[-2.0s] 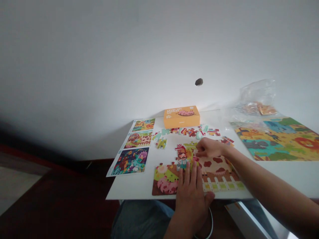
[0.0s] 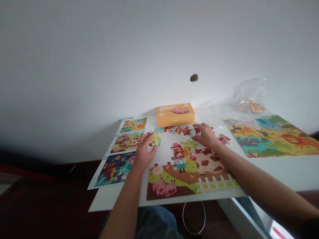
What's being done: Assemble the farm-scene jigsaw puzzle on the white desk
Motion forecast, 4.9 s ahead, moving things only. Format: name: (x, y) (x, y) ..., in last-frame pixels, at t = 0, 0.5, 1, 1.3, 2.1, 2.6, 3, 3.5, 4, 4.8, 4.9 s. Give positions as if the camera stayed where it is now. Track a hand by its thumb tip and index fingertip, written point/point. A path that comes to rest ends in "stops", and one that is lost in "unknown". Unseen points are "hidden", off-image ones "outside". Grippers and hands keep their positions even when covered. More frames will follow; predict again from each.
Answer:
orange and red striped puzzle piece: hidden hidden hidden hidden hidden (207, 127) (203, 125) (183, 139) (175, 145) (169, 155) (169, 156)
teal and red roof puzzle piece: (194, 133) (189, 132) (183, 133) (185, 132) (188, 135) (188, 135) (188, 135) hidden hidden hidden hidden
left hand: (154, 144)/(155, 133) (152, 144)/(154, 133) (153, 143)/(154, 136) (155, 144)/(157, 140) (156, 144)/(158, 142) (156, 145)/(158, 144) (156, 144)/(158, 142) (163, 146)/(163, 145) (168, 148)/(170, 144) (169, 160)/(171, 151) (169, 162)/(172, 153)
right hand: (194, 136)/(193, 126) (189, 133)/(190, 134) (188, 134)/(191, 134) (189, 134)/(189, 127) (201, 129)/(205, 123) (203, 131)/(207, 126) (201, 124)/(204, 125) (185, 138)/(184, 135) (178, 148)/(182, 148) (180, 147)/(183, 148) (181, 147)/(183, 148)

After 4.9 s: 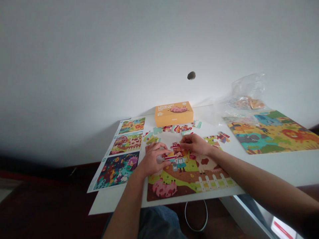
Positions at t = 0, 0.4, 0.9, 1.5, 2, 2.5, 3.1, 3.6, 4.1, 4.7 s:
orange and red striped puzzle piece: (169, 155) (169, 158) (166, 154) (163, 154) (146, 144) (153, 148) hidden hidden hidden hidden
left hand: (169, 161)/(171, 152) (168, 160)/(172, 154) (164, 157)/(166, 149) (161, 151)/(164, 149) (142, 143)/(145, 139) (147, 146)/(152, 144) (155, 148)/(153, 141) (154, 147)/(155, 139) (153, 146)/(155, 140) (159, 142)/(161, 136)
right hand: (180, 146)/(182, 148) (180, 147)/(182, 148) (180, 147)/(183, 148) (180, 147)/(184, 149) (180, 147)/(183, 149) (181, 147)/(184, 148) (188, 138)/(187, 140) (190, 137)/(187, 128) (191, 132)/(189, 131) (185, 137)/(180, 133)

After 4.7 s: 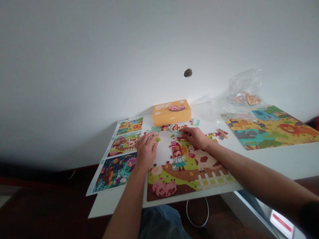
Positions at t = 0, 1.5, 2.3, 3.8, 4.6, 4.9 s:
teal and red roof puzzle piece: (177, 134) (171, 137) stops
left hand: (158, 141)/(159, 135) (160, 135)/(161, 130) (166, 137)/(167, 133) (161, 154)/(161, 152) (162, 158)/(163, 148) (164, 155)/(165, 143)
right hand: (183, 136)/(179, 132) (187, 133)/(185, 125) (188, 131)/(184, 128) (185, 155)/(177, 146) (188, 153)/(178, 148) (188, 153)/(178, 148)

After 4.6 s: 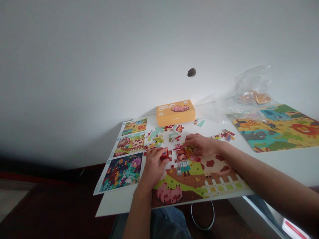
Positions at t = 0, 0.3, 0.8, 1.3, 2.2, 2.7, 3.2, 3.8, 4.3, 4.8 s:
partly assembled farm puzzle: (196, 173) (196, 173) (196, 173) (196, 173) (196, 173) (196, 173) (196, 173) (196, 173) (196, 173) (203, 179)
left hand: (166, 159)/(168, 149) (168, 156)/(169, 144) (171, 153)/(173, 147) (171, 153)/(174, 147) (171, 154)/(172, 145) (165, 151)/(168, 147) (171, 160)/(175, 150) (162, 153)/(168, 149) (160, 152)/(163, 150) (162, 151)/(166, 147)
right hand: (192, 155)/(182, 149) (193, 154)/(182, 150) (193, 153)/(182, 149) (192, 156)/(182, 149) (193, 155)/(183, 150) (192, 156)/(182, 150) (192, 155)/(182, 151) (191, 157)/(182, 151) (195, 154)/(182, 153) (200, 167)/(192, 155)

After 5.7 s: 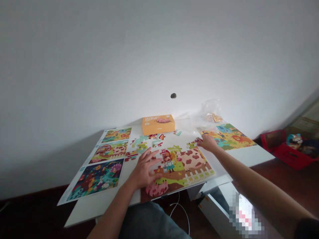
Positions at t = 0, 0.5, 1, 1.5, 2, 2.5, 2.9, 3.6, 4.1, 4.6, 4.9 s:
red and purple barn puzzle piece: (198, 141) (156, 155) (157, 158) (156, 159) (154, 161) (156, 161) (157, 159) (157, 154) (158, 153) stops
left hand: (159, 173)/(161, 160) (150, 159)/(154, 157) (151, 158)/(155, 154) (152, 163)/(155, 154) (150, 159)/(150, 158) (156, 164)/(158, 157) (156, 163)/(158, 156) (158, 157)/(158, 150) (151, 153)/(154, 148) (141, 152)/(144, 146) (131, 155)/(133, 149)
right hand: (199, 143)/(202, 140) (162, 153)/(158, 153) (159, 155)/(156, 151) (158, 156)/(157, 154) (163, 148)/(159, 149) (169, 143)/(165, 144) (168, 143)/(164, 144) (168, 144)/(164, 144) (159, 154)/(158, 151) (158, 160)/(158, 152) (158, 159)/(157, 152)

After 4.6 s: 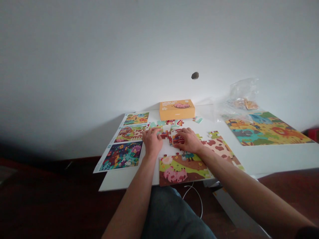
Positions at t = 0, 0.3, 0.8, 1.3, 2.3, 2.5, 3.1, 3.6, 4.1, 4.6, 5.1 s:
orange and red striped puzzle piece: (151, 138) (152, 137) (153, 138) (167, 137) hidden hidden hidden (171, 128) stops
red and purple barn puzzle piece: (178, 139) (178, 138) (191, 130) (185, 133) (196, 124) (196, 123) (195, 123) (201, 125) (201, 128) (201, 128) hidden
yellow-green puzzle piece: hidden hidden hidden hidden hidden hidden hidden (158, 127) (161, 130) (161, 131) (168, 126)
left hand: (158, 136)/(161, 131) (149, 137)/(151, 133) (154, 136)/(152, 137) (165, 135)/(165, 132) (171, 131)/(173, 129) (176, 131)/(176, 125) (176, 133)/(176, 128) (156, 125)/(158, 121) (156, 126)/(160, 123) (164, 132)/(162, 129) (168, 121)/(166, 121)
right hand: (175, 145)/(175, 138) (175, 144)/(175, 137) (189, 130)/(192, 128) (179, 134)/(178, 132) (199, 130)/(194, 126) (200, 126)/(197, 121) (196, 126)/(194, 123) (201, 123)/(199, 118) (199, 124)/(198, 123) (202, 120)/(200, 119) (195, 124)/(193, 122)

